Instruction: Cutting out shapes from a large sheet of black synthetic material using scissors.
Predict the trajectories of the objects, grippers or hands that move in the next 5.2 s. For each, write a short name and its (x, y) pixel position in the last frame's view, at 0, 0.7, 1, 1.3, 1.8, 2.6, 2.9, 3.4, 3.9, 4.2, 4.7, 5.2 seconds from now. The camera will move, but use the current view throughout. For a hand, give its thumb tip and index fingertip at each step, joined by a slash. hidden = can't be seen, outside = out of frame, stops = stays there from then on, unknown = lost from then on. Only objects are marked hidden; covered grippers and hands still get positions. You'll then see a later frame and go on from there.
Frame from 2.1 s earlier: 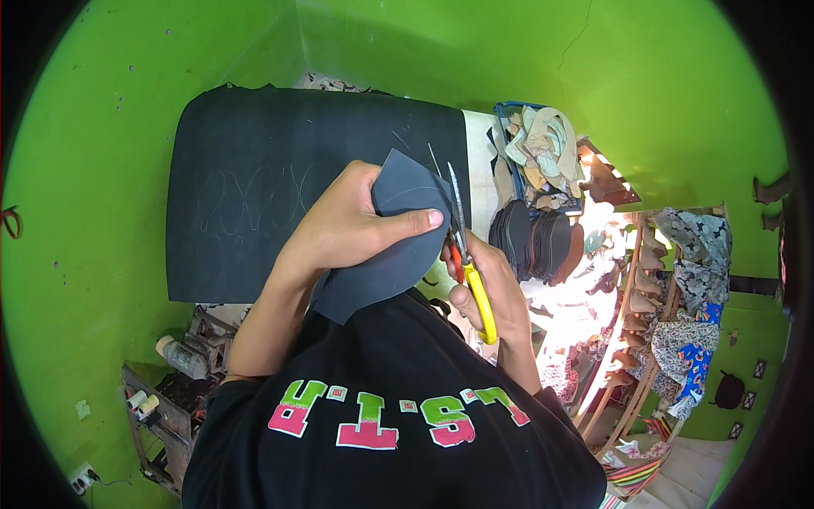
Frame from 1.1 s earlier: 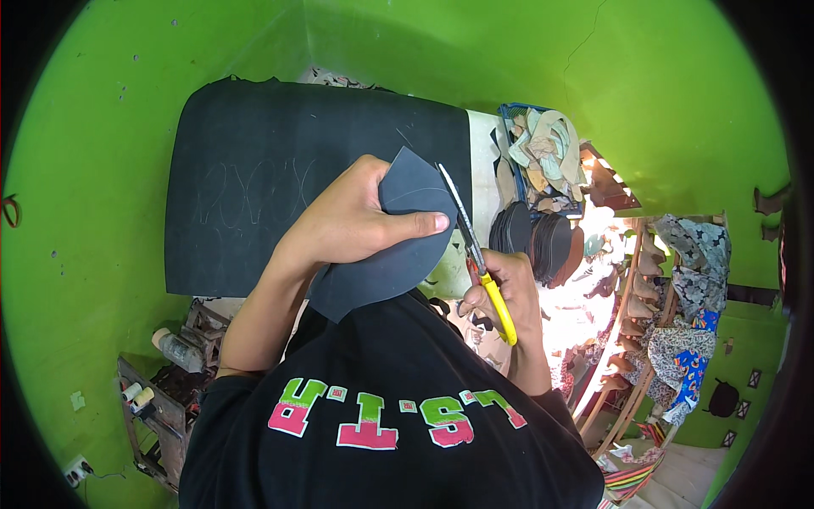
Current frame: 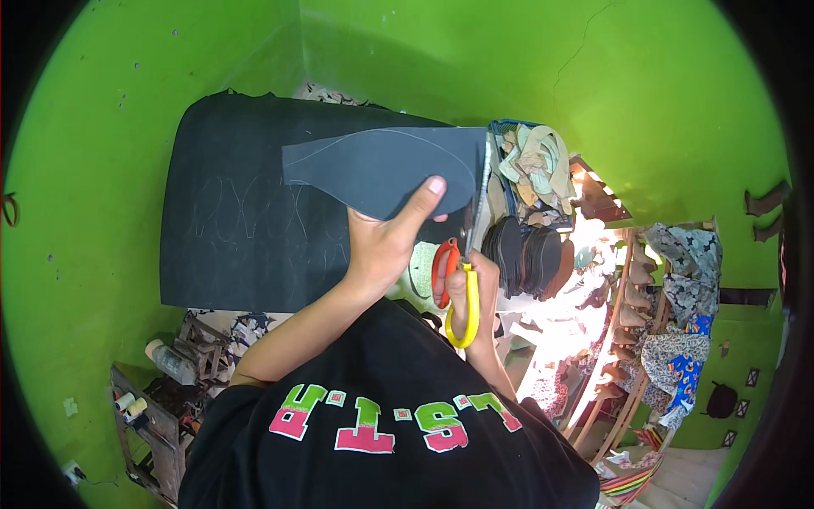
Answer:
scissors with yellow and red handles: (466, 252) (467, 256) (469, 258) (472, 261) (471, 262) (474, 269) (473, 269) (453, 253) (459, 264) (459, 263) (454, 264) (455, 268)
black sole-shaped piece of material: (388, 168) (383, 181) (379, 184) (375, 179) (369, 170) (373, 179) (368, 174) (376, 154) stops
left hand: (434, 188)/(424, 166) (444, 198)/(437, 184) (439, 200)/(434, 187) (440, 197)/(440, 188) (432, 192)/(429, 184) (438, 209)/(432, 203) (437, 209)/(428, 202) (420, 180)/(411, 166) (430, 196)/(420, 185) stops
right hand: (449, 271)/(444, 275) (452, 286)/(451, 270) (453, 288)/(453, 277) (447, 291)/(460, 288) (450, 298)/(464, 289) (457, 305)/(446, 271) (445, 308)/(452, 281) (416, 283)/(450, 276) (423, 297)/(451, 287) (420, 302)/(455, 289) (437, 309)/(444, 280) (428, 307)/(447, 291)

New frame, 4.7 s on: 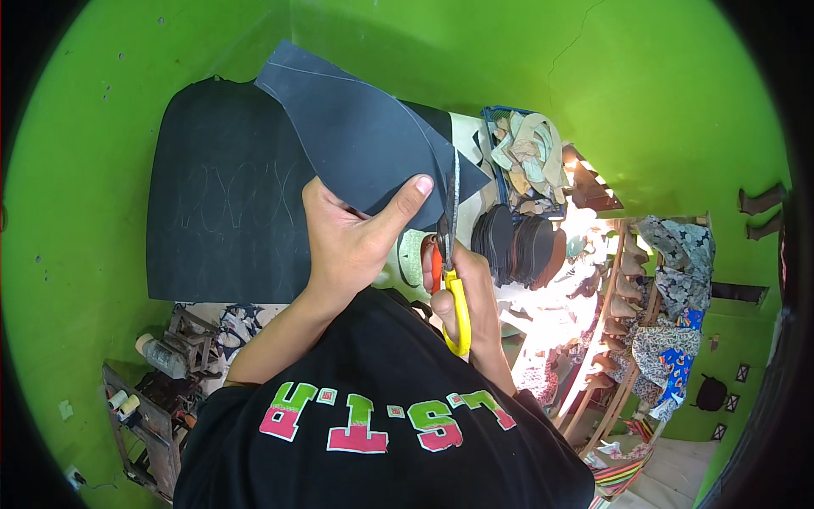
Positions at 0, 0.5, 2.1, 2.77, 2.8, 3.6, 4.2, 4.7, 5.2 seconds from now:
black sole-shaped piece of material: (362, 139) (368, 138) (372, 150) (386, 167) (387, 167) (374, 168) (381, 181) (385, 193) (378, 181)
left hand: (423, 181)/(413, 181) (428, 186)/(416, 175) (424, 185)/(413, 174) (427, 195)/(416, 185) (428, 195)/(416, 184) (420, 196)/(409, 186) (427, 212)/(414, 201) (423, 196)/(407, 195) (413, 186)/(401, 185)
right hand: (432, 308)/(438, 273) (422, 303)/(441, 284) (417, 301)/(438, 282) (429, 293)/(420, 266) (430, 293)/(421, 267) (403, 300)/(432, 291) (412, 302)/(437, 289) (404, 297)/(444, 280) (411, 302)/(455, 291)

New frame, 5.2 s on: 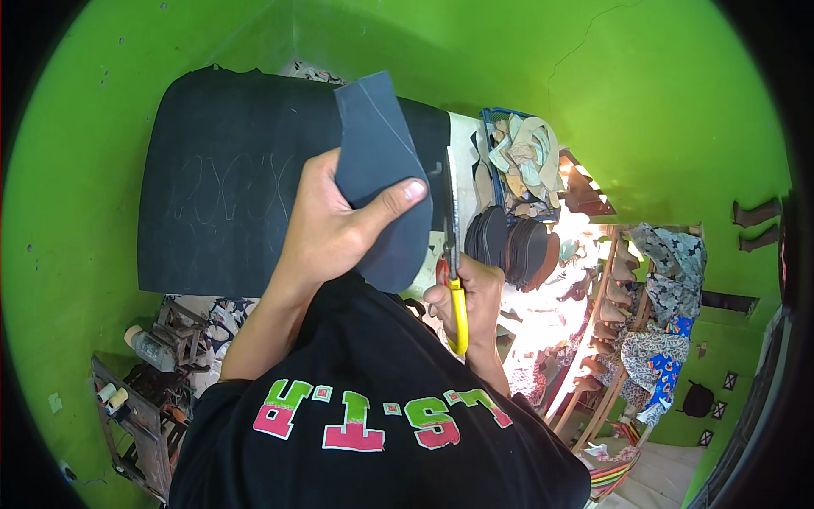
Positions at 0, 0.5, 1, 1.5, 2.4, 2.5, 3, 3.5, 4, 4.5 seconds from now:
scissors with yellow and red handles: (454, 263) (451, 265) (450, 270) (450, 272) (447, 273) (441, 274) (446, 276) (443, 275) (444, 271) (433, 267)
black sole-shaped piece of material: (385, 181) (400, 202) (404, 217) (405, 220) (407, 222) (403, 229) (407, 250) (404, 253) (403, 275) (396, 259)
left hand: (421, 187)/(408, 185) (424, 203)/(416, 202) (435, 217)/(424, 216) (435, 215)/(423, 218) (431, 213)/(425, 213) (427, 191)/(426, 193) (431, 202)/(433, 206) (431, 204)/(430, 214) (422, 210)/(415, 247) (401, 178)/(398, 201)
right hand: (410, 303)/(453, 293) (423, 312)/(451, 262) (430, 317)/(445, 276) (421, 313)/(450, 291) (412, 305)/(437, 293) (409, 306)/(439, 294) (413, 311)/(442, 289) (407, 315)/(431, 290) (406, 284)/(428, 279) (399, 285)/(422, 285)

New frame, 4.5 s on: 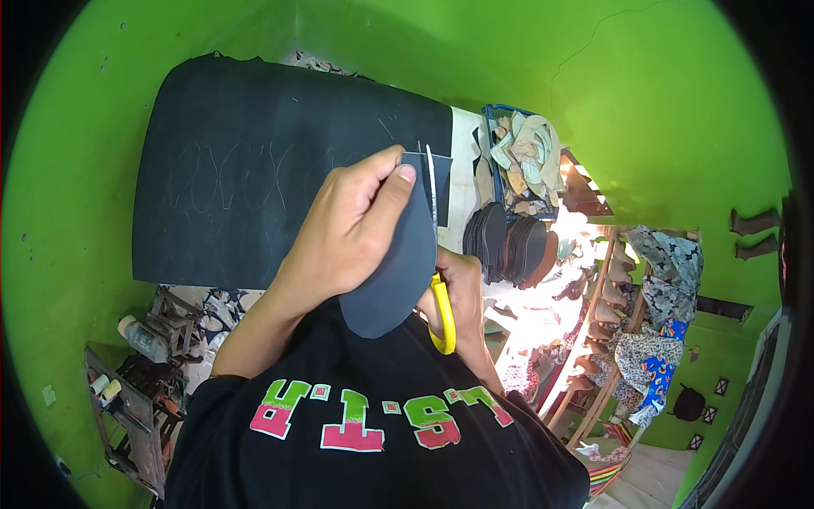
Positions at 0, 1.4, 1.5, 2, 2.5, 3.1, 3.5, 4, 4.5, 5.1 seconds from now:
scissors with yellow and red handles: (435, 261) (451, 245) (456, 235) (471, 217) (398, 198) (366, 221) stops
black sole-shaped piece of material: (401, 252) (411, 265) (402, 241) (390, 204) (312, 193) (310, 198) (350, 221) (425, 245) (505, 231) (524, 237)
left hand: (408, 168)/(404, 192) (405, 191)/(387, 227) (381, 168)/(372, 201) (347, 201)/(346, 185) (309, 237)/(303, 205) (312, 245)/(309, 206) (335, 261)/(336, 227) (406, 254)/(403, 256) (495, 242)/(495, 237) (516, 244)/(516, 234)
right hand: (400, 278)/(423, 279) (416, 249)/(422, 260) (433, 235)/(428, 255) (430, 210)/(432, 208) (383, 211)/(398, 221) (360, 238)/(367, 225) (370, 198)/(367, 194) (454, 224)/(456, 211) (495, 265)/(498, 254) (516, 276)/(520, 267)

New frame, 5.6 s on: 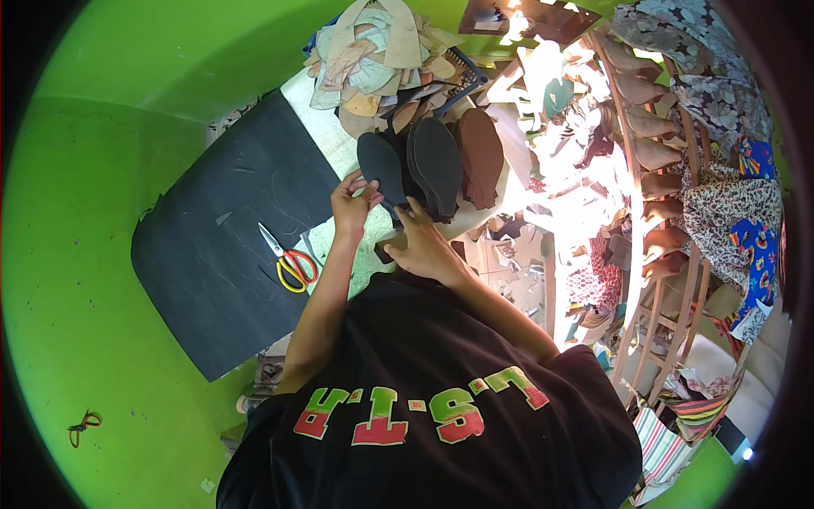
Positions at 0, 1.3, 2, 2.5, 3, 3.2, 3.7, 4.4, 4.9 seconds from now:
scissors with yellow and red handles: (285, 257) (288, 253) (338, 285) (322, 318) (327, 345) (331, 355) (321, 369) (308, 349) (304, 342)
left hand: (376, 183)/(368, 169) (287, 286)/(274, 274) (295, 289)/(292, 277) (288, 320)/(297, 319) (288, 315)/(298, 317) (289, 313)/(298, 315) (298, 306)/(303, 306) stops
right hand: (387, 249)/(401, 207) (305, 271)/(303, 246) (342, 302)/(344, 275) (319, 314)/(327, 310) (331, 336)/(331, 333) (328, 348)/(339, 344) (316, 372)/(344, 361) (306, 346)/(328, 342) (302, 334)/(329, 342)

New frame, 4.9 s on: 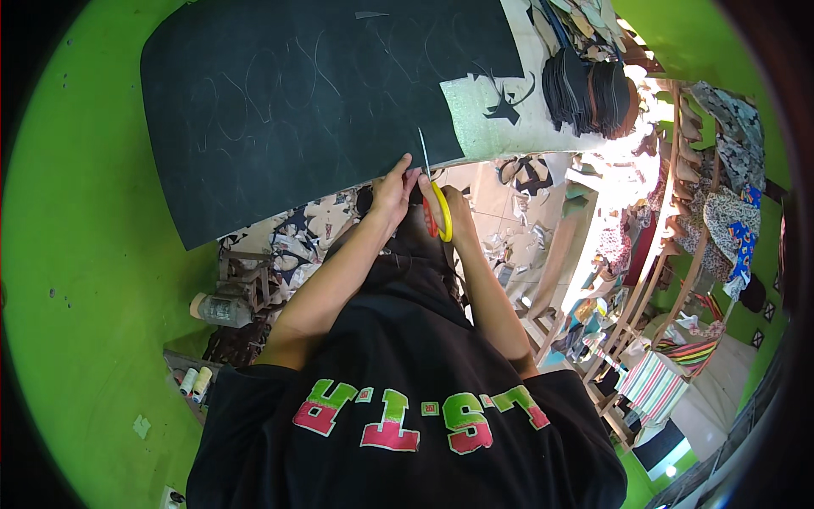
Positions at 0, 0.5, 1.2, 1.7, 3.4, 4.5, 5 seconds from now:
scissors with yellow and red handles: (431, 186) (432, 190) (429, 175) (425, 160) (432, 166) (424, 146) (423, 147)
right hand: (423, 179)/(433, 205) (417, 188)/(434, 215) (415, 166)/(426, 199) (424, 141)/(413, 176) (429, 153)/(424, 181) (422, 122)/(414, 163) (410, 136)/(423, 171)

